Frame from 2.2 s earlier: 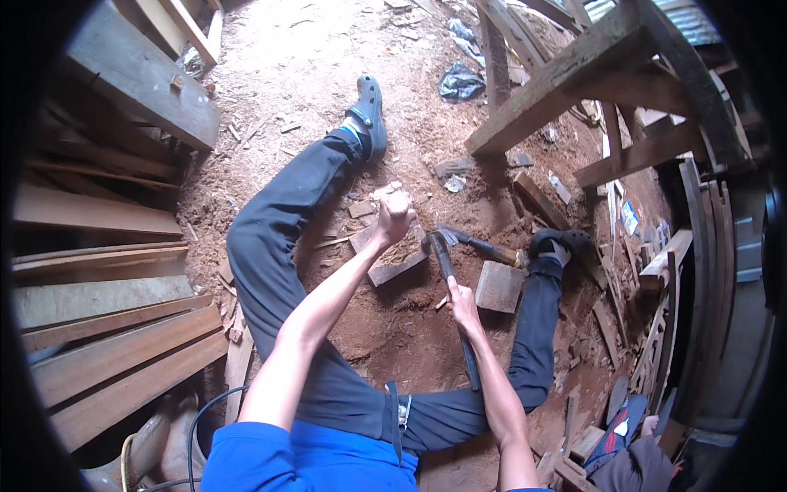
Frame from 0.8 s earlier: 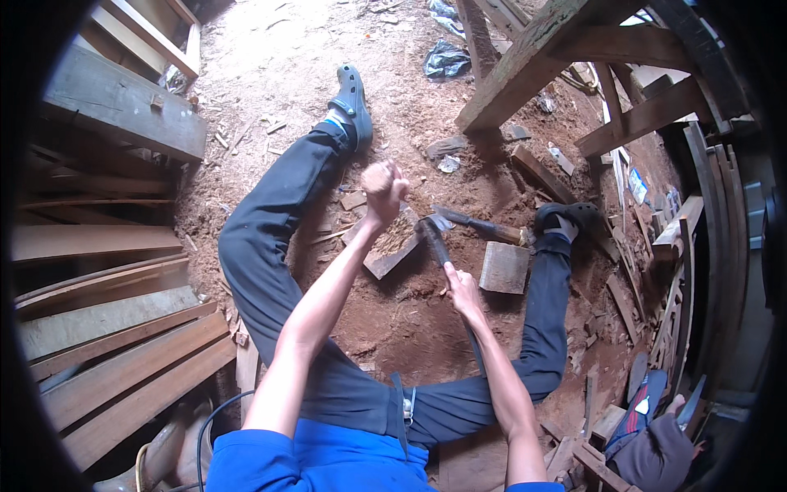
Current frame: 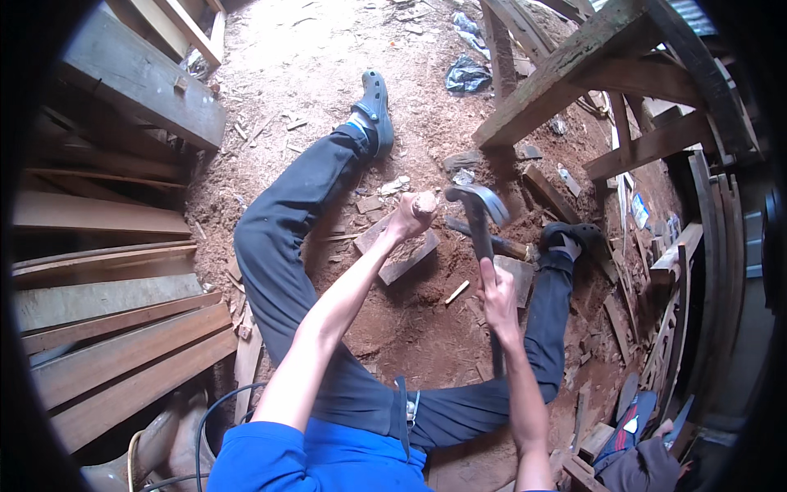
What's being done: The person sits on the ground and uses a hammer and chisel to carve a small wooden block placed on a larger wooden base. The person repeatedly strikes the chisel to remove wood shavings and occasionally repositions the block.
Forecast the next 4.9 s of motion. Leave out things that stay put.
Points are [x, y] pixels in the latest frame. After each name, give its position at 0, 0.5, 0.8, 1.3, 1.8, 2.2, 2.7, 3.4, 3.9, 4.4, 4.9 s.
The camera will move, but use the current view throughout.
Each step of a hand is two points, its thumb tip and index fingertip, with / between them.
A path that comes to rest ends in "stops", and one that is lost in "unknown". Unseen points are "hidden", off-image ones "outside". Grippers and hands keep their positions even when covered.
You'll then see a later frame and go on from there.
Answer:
claw hammer with blue handle: [486, 261] [484, 286] [490, 273] [484, 291] [464, 286] [523, 262] [491, 270] [478, 284] [596, 304] [475, 285] [477, 283]
short dark-handled chisel: [417, 210] [413, 231] [409, 231] [425, 234] [397, 196] [414, 228] [416, 229] [403, 214] [430, 223] [420, 217] [403, 212]
left hand: [435, 211]/[430, 211] [431, 231]/[430, 235] [429, 231]/[424, 231] [441, 235]/[434, 236] [417, 196]/[413, 199] [428, 231]/[425, 230] [432, 230]/[427, 228] [421, 210]/[419, 205] [446, 227]/[443, 226] [434, 215]/[433, 217] [416, 211]/[414, 211]
right hand: [486, 260]/[484, 291] [487, 281]/[477, 305] [500, 277]/[483, 305] [482, 289]/[488, 316] [460, 274]/[464, 299] [530, 272]/[512, 295] [495, 268]/[487, 297] [479, 277]/[473, 303] [573, 313]/[545, 298] [474, 278]/[474, 302] [477, 273]/[475, 296]

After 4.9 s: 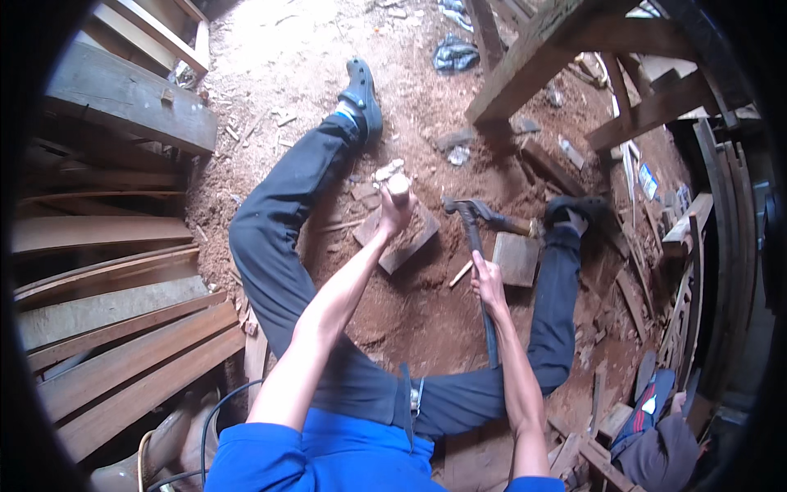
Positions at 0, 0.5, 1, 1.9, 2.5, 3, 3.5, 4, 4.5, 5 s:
claw hammer with blue handle: [478, 263] [542, 244] [464, 260] [566, 257] [461, 262] [498, 240] [458, 248] [456, 254] [492, 222] [470, 245]
short dark-handled chisel: [398, 196] [417, 204] [404, 203] [408, 203] [392, 200] [399, 199] [401, 198] [380, 184] [392, 198] [400, 196]
left hand: [411, 194]/[409, 194] [430, 206]/[428, 207] [420, 198]/[416, 200] [424, 203]/[419, 203] [412, 197]/[407, 194] [411, 201]/[405, 194] [415, 199]/[416, 199] [403, 182]/[397, 182] [403, 198]/[401, 193] [411, 191]/[412, 195]
right hand: [478, 253]/[477, 277] [547, 254]/[520, 261] [461, 250]/[468, 275] [546, 260]/[520, 266] [457, 250]/[464, 272] [506, 243]/[490, 269] [457, 248]/[463, 273] [450, 241]/[458, 268] [498, 242]/[480, 264] [471, 246]/[470, 276]

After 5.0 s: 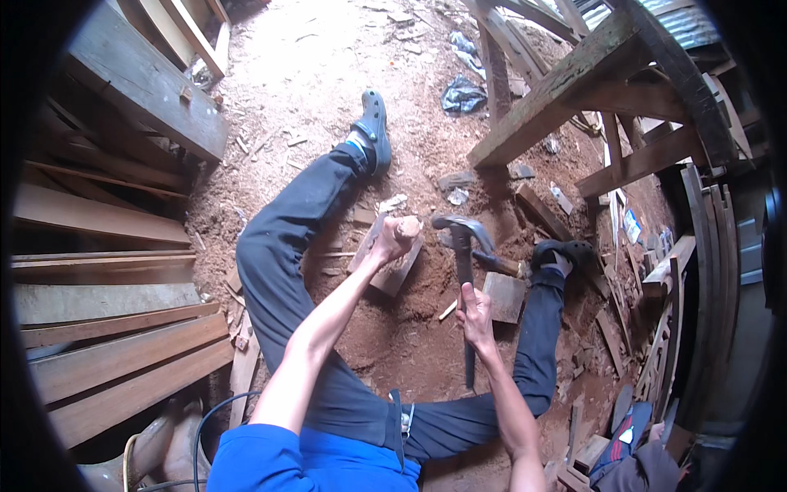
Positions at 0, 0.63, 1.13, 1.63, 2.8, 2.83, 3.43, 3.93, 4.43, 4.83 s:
claw hammer with blue handle: [466, 283] [442, 287] [492, 288] [478, 297] [461, 305] [467, 303] [473, 284] [446, 257] [460, 316] [458, 318]
short dark-handled chisel: [402, 231] [387, 218] [400, 238] [406, 245] [393, 241] [393, 241] [404, 233] [395, 255] [355, 229] [357, 231]
left hand: [413, 227]/[413, 230] [412, 221]/[405, 227] [413, 248]/[410, 243] [416, 249]/[416, 242] [411, 245]/[406, 245] [412, 246]/[407, 245] [414, 242]/[414, 235] [410, 261]/[407, 258] [374, 226]/[372, 231] [377, 228]/[372, 228]
right hand: [468, 284]/[463, 311] [436, 271]/[442, 294] [500, 290]/[483, 313] [474, 289]/[479, 316] [464, 295]/[460, 320] [471, 294]/[465, 320] [471, 278]/[470, 307] [434, 244]/[445, 267] [452, 303]/[454, 321] [453, 301]/[455, 312]

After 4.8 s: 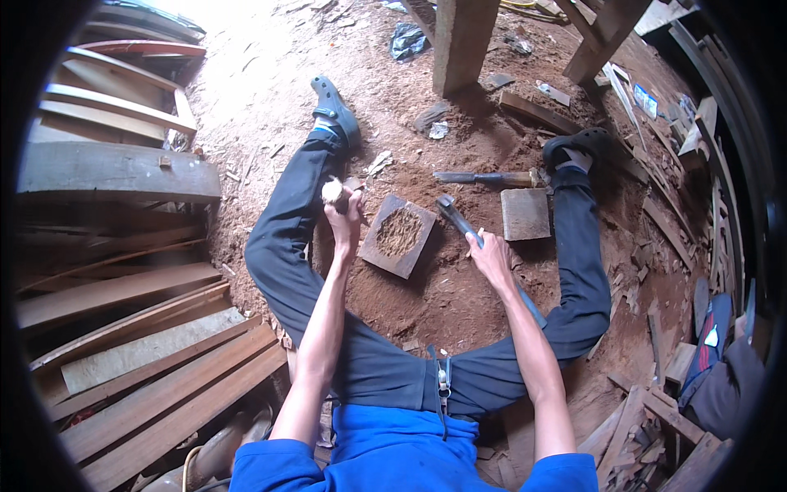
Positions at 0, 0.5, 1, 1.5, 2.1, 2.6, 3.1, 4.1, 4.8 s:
short dark-handled chisel: [341, 202] [345, 207] [359, 203] [367, 257] [358, 241] [342, 232] [323, 232] [323, 240] [359, 217]
wooden block with carved hollow: [398, 235] [398, 235] [398, 223] [413, 247] [410, 238] [410, 232] [403, 212] [414, 219] [411, 227]
left hand: [358, 191]/[355, 193] [362, 193]/[359, 199] [376, 199]/[376, 202] [385, 241]/[384, 248] [377, 242]/[378, 251] [357, 230]/[360, 239] [342, 224]/[350, 224] [329, 222]/[336, 217] [375, 218]/[370, 228]
right hand: [471, 234]/[480, 245] [461, 238]/[469, 227] [436, 210]/[436, 204] [439, 254]/[450, 250] [409, 257]/[450, 226] [400, 265]/[431, 211] [391, 223]/[418, 156] [482, 268]/[503, 248] [438, 243]/[446, 231]

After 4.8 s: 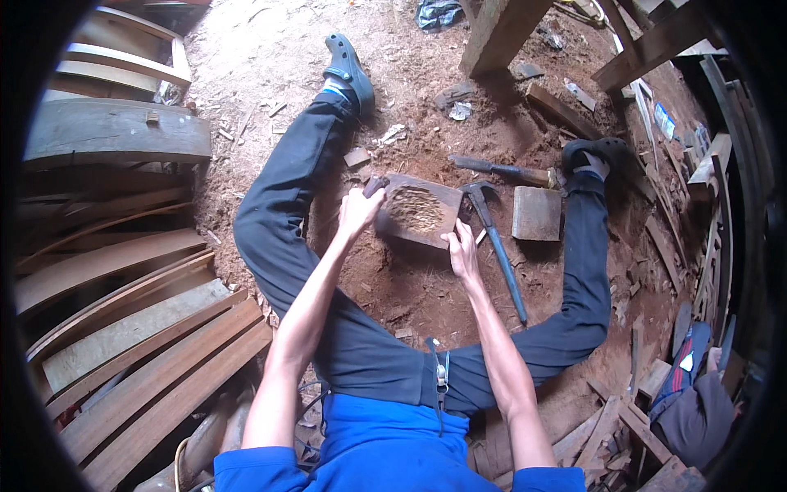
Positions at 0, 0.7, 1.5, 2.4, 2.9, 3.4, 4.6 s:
claw hammer with blue handle: [497, 244] [497, 244] [497, 244] [497, 244] [497, 244] [497, 244] [519, 263]
short dark-handled chisel: [366, 196] [347, 194] [356, 211] stops
long wide chisel with wooden handle: [507, 171] [506, 169] [450, 275] [444, 280] [444, 252] [442, 242] [450, 227]
wooden block with carved hollow: [418, 210] [412, 217] [425, 222] [435, 218] [427, 190] [415, 185] [415, 185]
left hand: [382, 196]/[373, 205] [356, 201]/[336, 182] [393, 242]/[384, 231] [410, 261]/[406, 192] [399, 230]/[396, 163] [434, 266]/[457, 224] [476, 257]/[483, 245]
right hand: [445, 231]/[454, 218] [527, 178]/[531, 162] [461, 309]/[470, 304] [448, 313]/[455, 301] [446, 277]/[450, 268] [465, 264]/[463, 253] [517, 273]/[505, 281]

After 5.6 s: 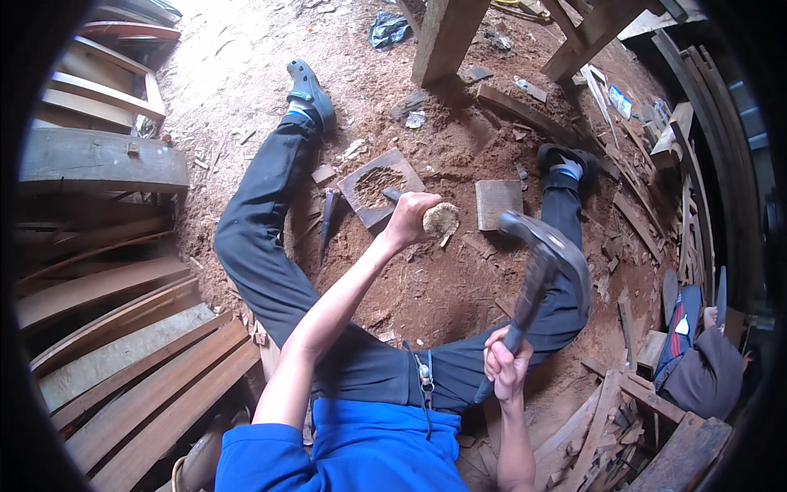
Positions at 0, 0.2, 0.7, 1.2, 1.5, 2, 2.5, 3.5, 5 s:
claw hammer with blue handle: [529, 301] [486, 296] [493, 277] [507, 292] [525, 295] [453, 246] [440, 241] [446, 233] [336, 195]
long wide chisel with wooden handle: [416, 210] [416, 208] [413, 203] [417, 205] [381, 180] [354, 159] [334, 188] [333, 223] [339, 217]
left hand: [438, 229]/[443, 203] [443, 225]/[445, 204] [437, 220]/[443, 198] [439, 224]/[445, 197] [414, 170]/[408, 166] [352, 126]/[352, 127] [317, 162]/[324, 171] [338, 211]/[339, 217] [346, 202]/[347, 203]
right hand: [492, 344]/[490, 352] [475, 323]/[482, 341] [483, 306]/[489, 327] [497, 319]/[498, 339] [510, 330]/[505, 349] [447, 254]/[454, 274] [432, 243]/[442, 260] [443, 241]/[447, 253] [343, 212]/[392, 201]

